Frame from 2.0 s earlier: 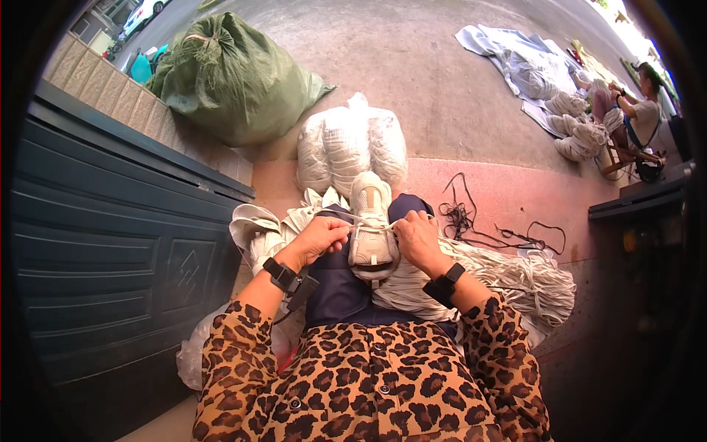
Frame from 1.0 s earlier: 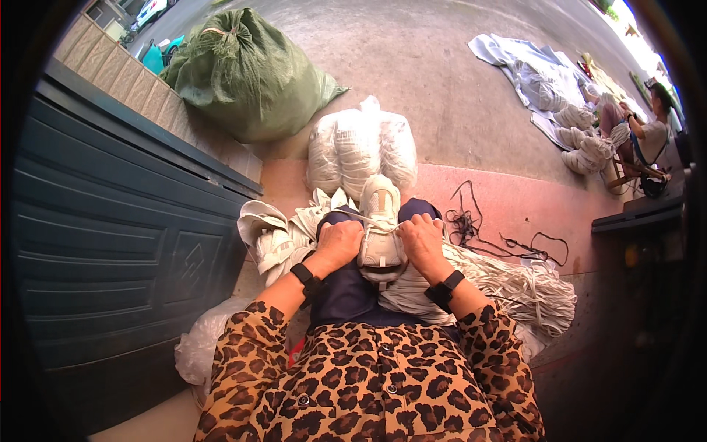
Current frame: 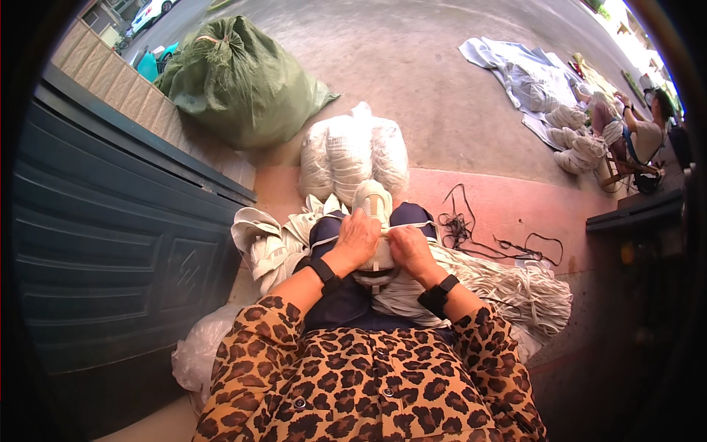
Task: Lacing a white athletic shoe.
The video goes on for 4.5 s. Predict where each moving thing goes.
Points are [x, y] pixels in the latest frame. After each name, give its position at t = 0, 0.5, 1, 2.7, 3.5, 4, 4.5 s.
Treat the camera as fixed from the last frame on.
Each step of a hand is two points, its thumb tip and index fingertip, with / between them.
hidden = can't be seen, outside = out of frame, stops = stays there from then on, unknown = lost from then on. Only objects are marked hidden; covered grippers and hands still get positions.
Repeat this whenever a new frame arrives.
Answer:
white shoelace: [384, 230] [384, 220] [392, 236] [388, 234] [360, 234] [373, 232] [372, 232]
left hand: [376, 236]/[374, 230] [376, 222]/[371, 221] [371, 208]/[370, 204] [366, 217]/[365, 218] [185, 146]/[191, 149] [364, 233]/[365, 233] [369, 240]/[368, 239]

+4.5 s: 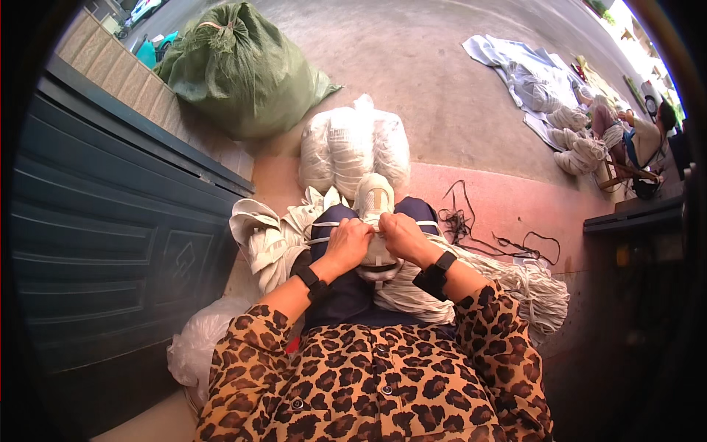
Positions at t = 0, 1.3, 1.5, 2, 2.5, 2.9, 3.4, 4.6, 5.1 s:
right hand: [388, 232]/[387, 228] [379, 232]/[377, 226] [388, 231]/[390, 225] [395, 222]/[394, 222] [400, 220]/[397, 223] [400, 221]/[396, 225] [390, 228]/[389, 226] [386, 227]/[384, 226] [370, 213]/[368, 208]

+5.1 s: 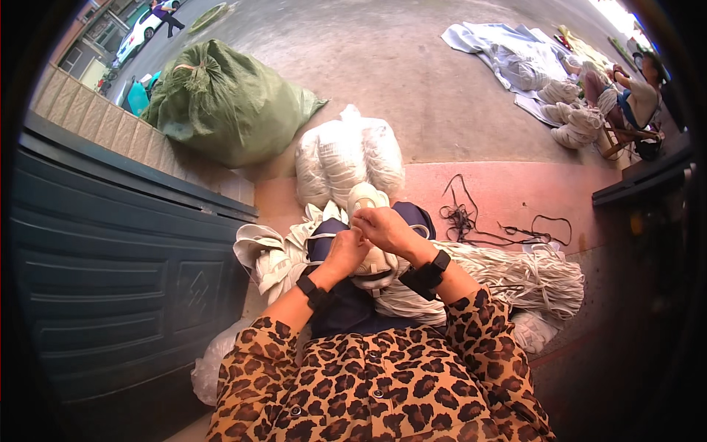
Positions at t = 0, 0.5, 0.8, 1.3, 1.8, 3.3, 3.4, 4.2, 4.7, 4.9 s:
white shoelace: [360, 230] [371, 227] [370, 227] [372, 242] [368, 242] [368, 239] [369, 238] [399, 225] [395, 218] [386, 221]
left hand: [368, 241]/[365, 240] [366, 239]/[364, 237] [359, 233]/[356, 235] [159, 216]/[160, 220] [343, 252]/[346, 255] [353, 258]/[346, 256] [352, 257]/[347, 255] [387, 228]/[388, 216] [384, 220]/[383, 208] [384, 220]/[384, 206]
right hand: [356, 224]/[354, 220] [379, 250]/[381, 244] [377, 248]/[376, 246] [582, 238]/[584, 242] [395, 257]/[396, 253] [389, 252]/[392, 248] [389, 252]/[393, 248] [383, 253]/[382, 247] [367, 274]/[365, 267] [388, 278]/[389, 275]

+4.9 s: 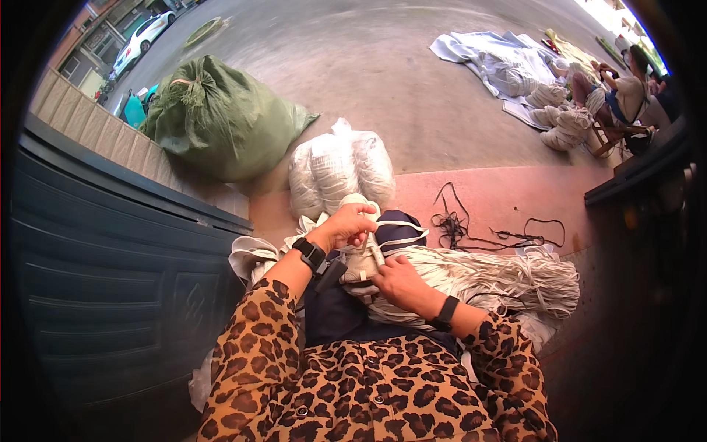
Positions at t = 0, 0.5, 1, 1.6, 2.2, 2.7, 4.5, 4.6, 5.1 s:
white shoelace: [378, 229] [377, 225] [377, 249] [358, 246] [350, 243] [351, 242] [360, 248] [359, 248] [374, 245]
left hand: [375, 228]/[375, 214] [373, 223]/[372, 210] [369, 224]/[370, 221] [345, 252]/[344, 242] [325, 245]/[326, 243] [314, 195]/[324, 201] [346, 260]/[340, 261] [348, 266]/[339, 265] [367, 258]/[368, 254]
right hand: [381, 284]/[382, 281] [373, 261]/[370, 254] [640, 163]/[632, 151] [357, 263]/[361, 263] [370, 221]/[373, 234] [518, 82]/[504, 90] [385, 259]/[387, 255] [381, 262]/[388, 255] [388, 255]/[388, 254]

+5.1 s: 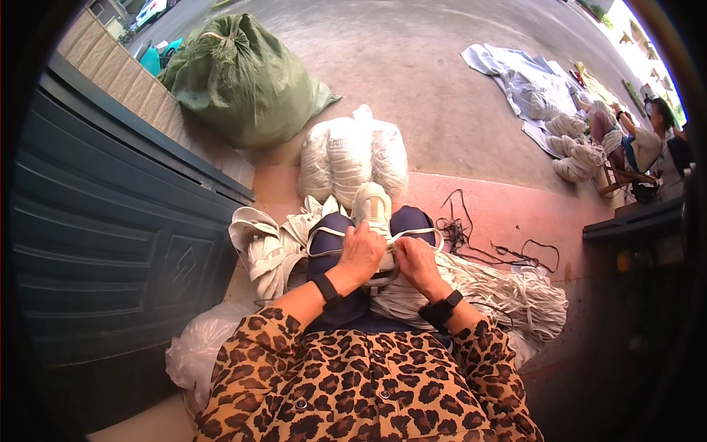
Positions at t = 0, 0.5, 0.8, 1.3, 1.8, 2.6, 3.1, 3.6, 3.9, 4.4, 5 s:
white shoelace: [387, 238] [381, 239] [390, 246] [373, 235] [373, 234] [394, 241] [374, 243] stops
left hand: [378, 250]/[379, 246] [388, 229]/[384, 227] [368, 231]/[368, 227] [348, 249]/[343, 247] [352, 249]/[350, 249] [402, 256]/[406, 253] [298, 193]/[304, 195] [344, 254]/[343, 251] [342, 253]/[342, 252] [353, 248]/[352, 250] [353, 254]/[352, 249]
right hand: [399, 250]/[398, 249] [400, 232]/[395, 227] [512, 160]/[507, 154] [368, 258]/[372, 256] [362, 258]/[363, 253] [488, 161]/[475, 174] [418, 246]/[415, 247] [394, 254]/[399, 254] stops

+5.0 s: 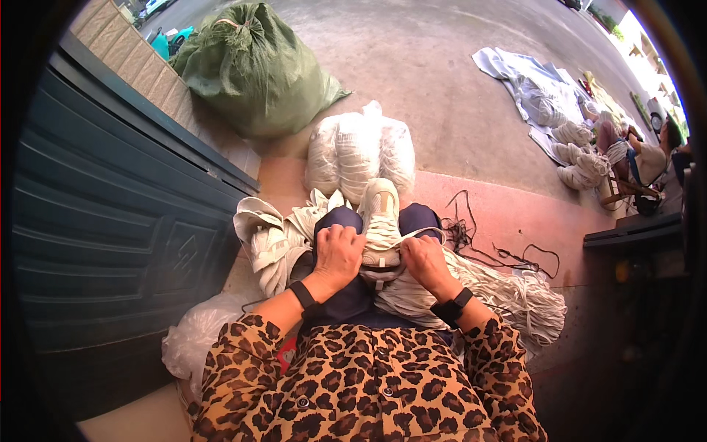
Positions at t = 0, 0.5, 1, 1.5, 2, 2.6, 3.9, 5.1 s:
white shoelace: hidden hidden hidden [425, 244] [419, 245] [517, 227] [409, 241] [459, 226]
stack of white shoe uppers: [268, 241] [268, 241] [268, 241] [268, 241] [249, 246] [262, 237] [274, 223] [275, 229]
left hand: [360, 248]/[360, 243] [379, 232]/[378, 232] [304, 258]/[302, 261] [287, 327]/[284, 329] [277, 287]/[290, 283] [277, 280]/[272, 275] [287, 255]/[280, 250] [218, 231]/[215, 229]
right hand: [402, 253]/[406, 249] [394, 233]/[394, 230] [449, 227]/[450, 225] [429, 246]/[431, 245] [428, 242]/[426, 240] [594, 207]/[599, 198] [410, 247]/[413, 244] [465, 232]/[457, 217]

